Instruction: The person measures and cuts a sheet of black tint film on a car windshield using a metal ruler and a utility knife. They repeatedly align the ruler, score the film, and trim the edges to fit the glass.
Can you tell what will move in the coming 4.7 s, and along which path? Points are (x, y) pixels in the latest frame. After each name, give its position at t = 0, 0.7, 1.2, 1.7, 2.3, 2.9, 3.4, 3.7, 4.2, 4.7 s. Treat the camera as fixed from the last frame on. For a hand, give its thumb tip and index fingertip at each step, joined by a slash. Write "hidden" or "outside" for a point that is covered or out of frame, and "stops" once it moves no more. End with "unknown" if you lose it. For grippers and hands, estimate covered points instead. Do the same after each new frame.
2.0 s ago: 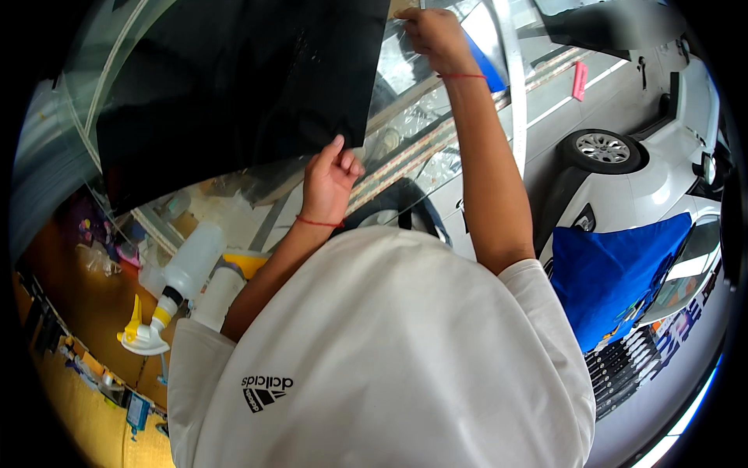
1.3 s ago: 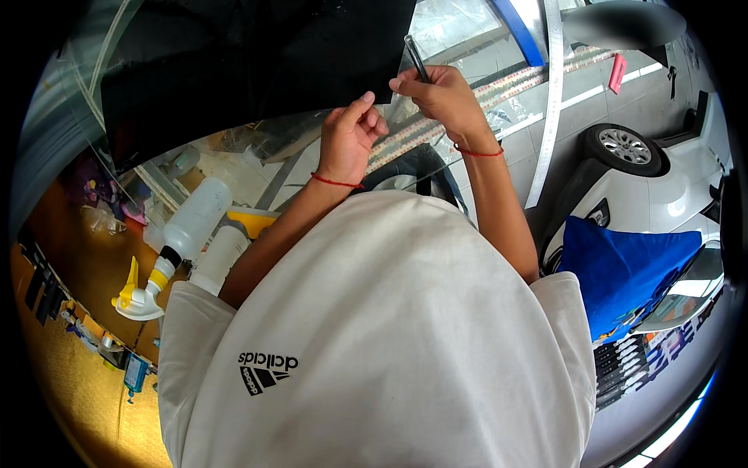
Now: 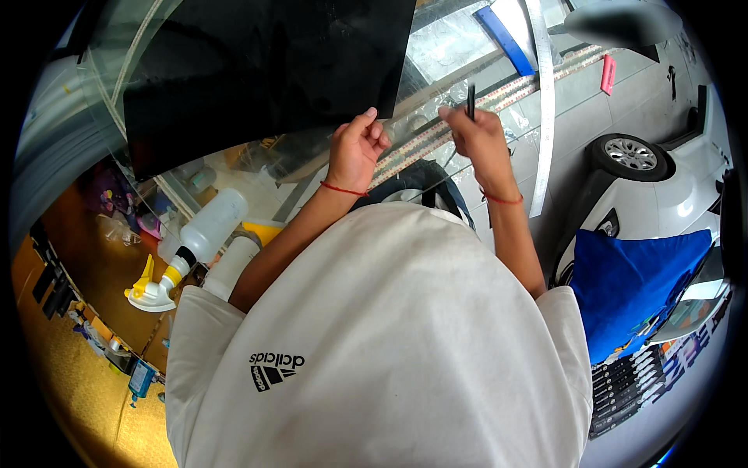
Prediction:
black tint film sheet: (269, 58) (251, 59) (270, 65) (271, 74) (270, 77) (269, 56) (276, 41) (277, 28) (263, 43) (264, 31)
slim utility knife: (471, 105) (430, 85) (443, 75) (430, 92) (432, 91) (435, 33) (459, 31) outside outside hidden
left hand: (370, 110)/(367, 126) (311, 91)/(315, 109) (355, 106)/(356, 127) (378, 113)/(375, 128) (379, 114)/(373, 128) (377, 114)/(370, 132) (371, 117)/(367, 132) (370, 116)/(367, 132) (351, 117)/(379, 123) (216, 131)/(239, 109)
right hand: (443, 116)/(446, 130) (409, 90)/(394, 94) (414, 84)/(400, 87) (391, 109)/(399, 116) (394, 103)/(400, 112) (401, 42)/(408, 57) (435, 29)/(426, 49) outside/(416, 3) outside unknown

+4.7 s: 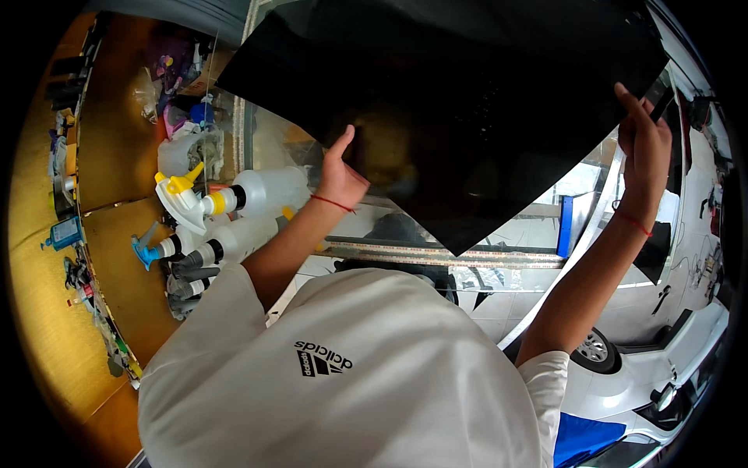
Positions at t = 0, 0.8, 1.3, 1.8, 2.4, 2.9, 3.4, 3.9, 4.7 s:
black tint film sheet: (450, 99) (456, 106) (480, 130) stops
slim utility knife: (660, 108) (620, 141) (563, 253) (484, 343) (445, 314) (438, 310) (442, 311) (448, 304) (453, 304)
long metal ruler: (602, 211) (602, 211) (602, 211) (606, 259) (564, 208) (548, 204) (549, 206) (533, 216) (532, 220)
left hand: (344, 124)/(370, 124) (401, 165)/(404, 169) (442, 232)/(444, 240) (523, 193)/(525, 190) (570, 132)/(586, 107) (564, 123)/(580, 109) stops
right hand: (619, 89)/(629, 113) (610, 136)/(604, 142) (543, 331)/(529, 330) (504, 338)/(490, 351) (448, 300)/(436, 318) (444, 291)/(433, 310) (446, 292)/(434, 311) (453, 287)/(442, 306) (457, 287)/(447, 308)

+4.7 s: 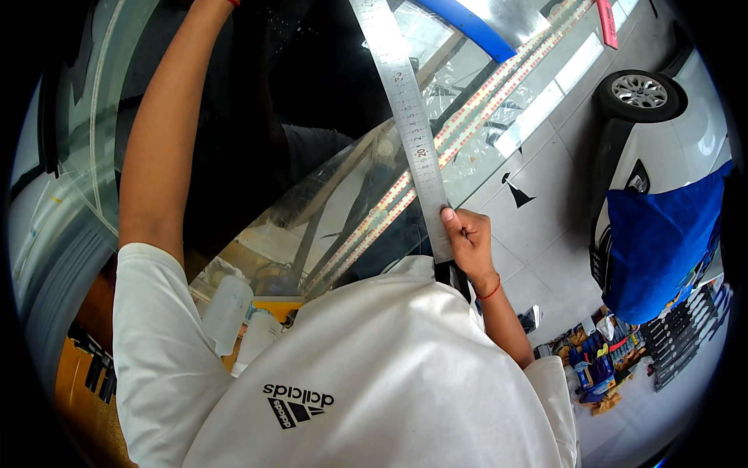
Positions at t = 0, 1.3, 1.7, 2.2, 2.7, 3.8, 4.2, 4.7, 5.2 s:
long metal ruler: (397, 76) (388, 48) (388, 50) (390, 56) (396, 69) (397, 71) (396, 69) (389, 51) (385, 45)

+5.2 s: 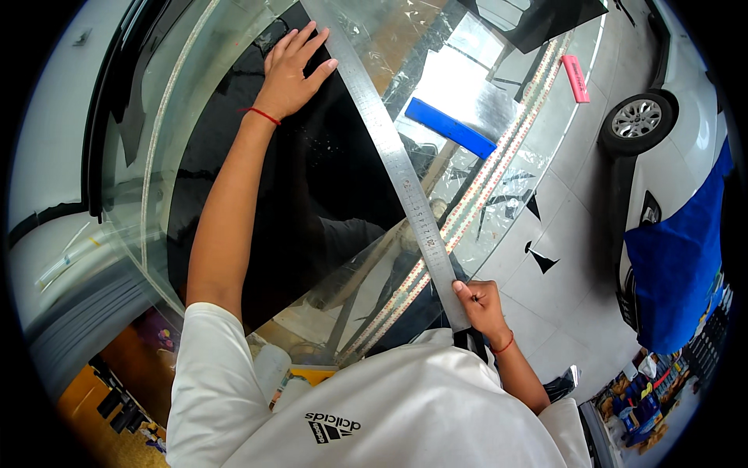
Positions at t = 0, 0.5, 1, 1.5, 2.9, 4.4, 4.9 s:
slim utility knife: (472, 296) (472, 296) (472, 297) hidden (473, 292) (522, 281) (520, 281)
pink blade disposal case: (575, 80) (575, 80) (575, 80) (575, 80) (575, 80) (510, 233) (510, 246)

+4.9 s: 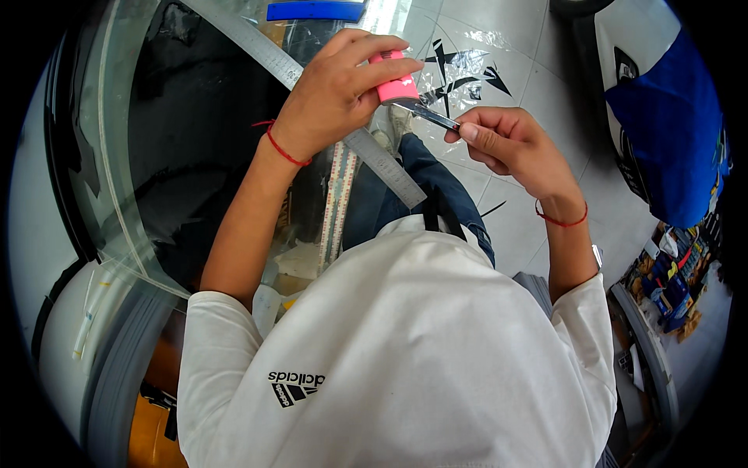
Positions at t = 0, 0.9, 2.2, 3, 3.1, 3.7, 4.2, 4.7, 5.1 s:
slim utility knife: (438, 118) (446, 124) (368, 67) outside outside outside outside (269, 27) (308, 58)
pink blade disposal case: (394, 77) (404, 88) (389, 43) stops
left hand: (362, 80)/(419, 63) (378, 88)/(423, 76) (279, 67)/(227, 26) (292, 77)/(236, 29) (293, 76)/(239, 29) (292, 75)/(238, 23) (290, 72)/(239, 23) (289, 74)/(236, 26) (287, 78)/(236, 29)
right hand: (462, 125)/(450, 146) (467, 129)/(457, 151) (371, 65)/(356, 63) (250, 5)/outside (235, 0)/outside (229, 1)/outside (226, 1)/outside (234, 8)/(244, 6) (309, 66)/(308, 57)

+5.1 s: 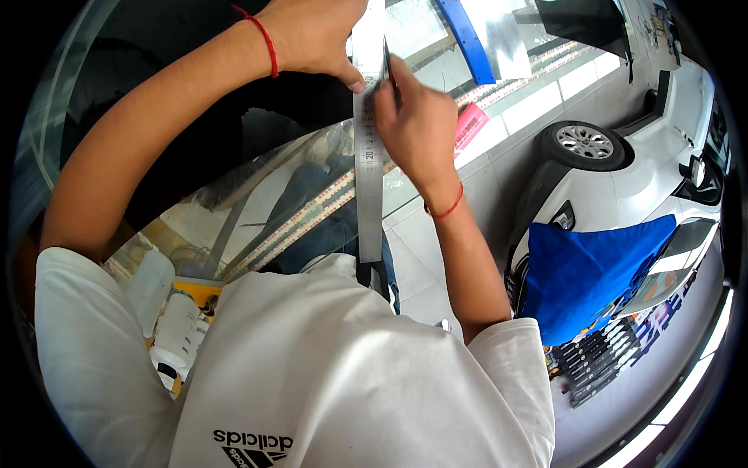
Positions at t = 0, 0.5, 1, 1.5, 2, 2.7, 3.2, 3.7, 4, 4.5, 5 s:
slim utility knife: (392, 76) (388, 196) (434, 231) (533, 203) (527, 192) (532, 185) (541, 202) (551, 225) (497, 182) (373, 148) (360, 153)
long metal ruler: (369, 68) (369, 68) (401, 67) (498, 75) (499, 65) (512, 94) (519, 117) stops
left hand: (356, 74)/outside (357, 77)/outside (359, 76)/(356, 6) (403, 99)/(406, 45) (420, 26)/outside (387, 96)/(388, 8) (396, 64)/outside (353, 184)/(384, 107) (368, 235)/(402, 182) (367, 95)/(374, 14) (373, 96)/(368, 3)
right hand: (386, 85)/(390, 73) (387, 208)/(393, 184) (427, 244)/(408, 254) (525, 212)/(510, 225) (521, 201)/(506, 209) (525, 194)/(506, 198) (537, 204)/(522, 192) (536, 226)/(519, 227) (485, 201)/(471, 191) (358, 162)/(392, 129) (351, 158)/(380, 124)

